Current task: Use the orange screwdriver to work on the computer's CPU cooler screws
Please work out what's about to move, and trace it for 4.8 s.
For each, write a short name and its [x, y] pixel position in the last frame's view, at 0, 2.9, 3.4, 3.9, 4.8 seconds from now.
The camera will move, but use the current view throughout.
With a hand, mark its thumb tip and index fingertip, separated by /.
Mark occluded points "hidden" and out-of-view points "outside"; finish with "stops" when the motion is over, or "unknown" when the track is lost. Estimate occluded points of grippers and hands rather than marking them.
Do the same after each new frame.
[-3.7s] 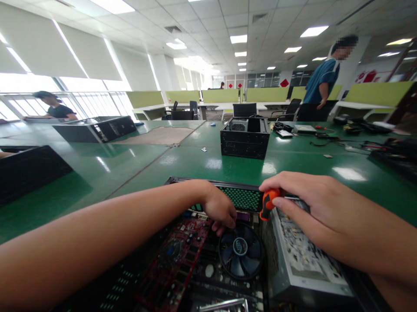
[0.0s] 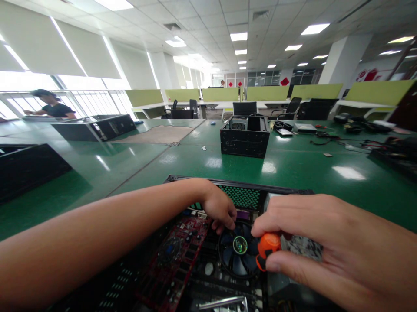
orange and black screwdriver: [267, 249] [248, 247] [244, 244] [251, 232] [269, 210]
right hand: [264, 246]/[259, 264] [261, 240]/[250, 255] [252, 250]/[242, 241] [262, 227]/[248, 244] [277, 198]/[259, 205]

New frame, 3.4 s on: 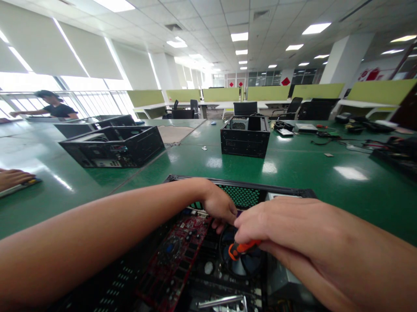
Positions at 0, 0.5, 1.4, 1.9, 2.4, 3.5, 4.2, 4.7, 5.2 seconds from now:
orange and black screwdriver: [242, 248] [249, 237] [268, 213] [266, 215] [268, 215] [267, 214] [272, 218] [257, 208] [233, 210]
right hand: [250, 255]/[240, 245] [260, 232]/[245, 248] [276, 201]/[258, 208] [275, 204]/[255, 209] [263, 226]/[249, 205] [270, 206]/[252, 212] [257, 223]/[275, 225] [252, 209]/[251, 218] [234, 204]/[218, 202]

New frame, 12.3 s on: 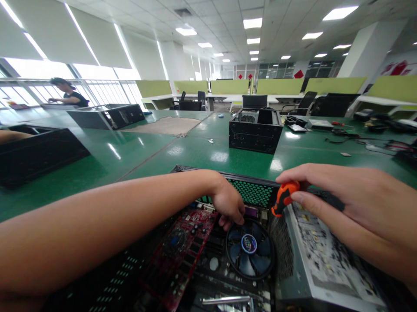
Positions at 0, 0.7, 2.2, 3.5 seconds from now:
orange and black screwdriver: [283, 198] [281, 199] [288, 239] [280, 261]
right hand: [291, 188]/[273, 194] [277, 199]/[275, 199] [295, 233]/[271, 234] [265, 288]/[251, 247]

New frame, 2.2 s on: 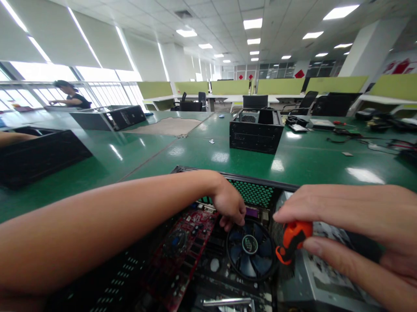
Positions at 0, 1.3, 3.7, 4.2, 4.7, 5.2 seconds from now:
orange and black screwdriver: [293, 240] [284, 263] hidden hidden hidden [286, 193]
left hand: [241, 230]/[232, 229] [235, 235]/[228, 230] [235, 237]/[225, 232] [232, 236]/[224, 233] [237, 234]/[226, 232] [239, 233]/[227, 229]
right hand: [300, 234]/[274, 235] [268, 292]/[253, 249] unknown

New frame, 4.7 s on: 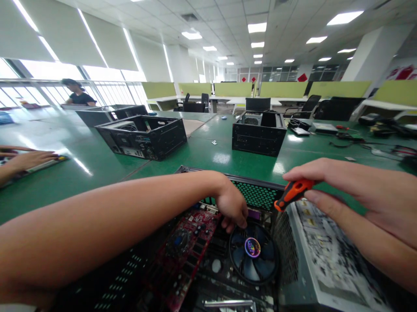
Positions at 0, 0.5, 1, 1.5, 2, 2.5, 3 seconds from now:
orange and black screwdriver: hidden [292, 195] [290, 195] [293, 195] [290, 196] [289, 198] [286, 201]

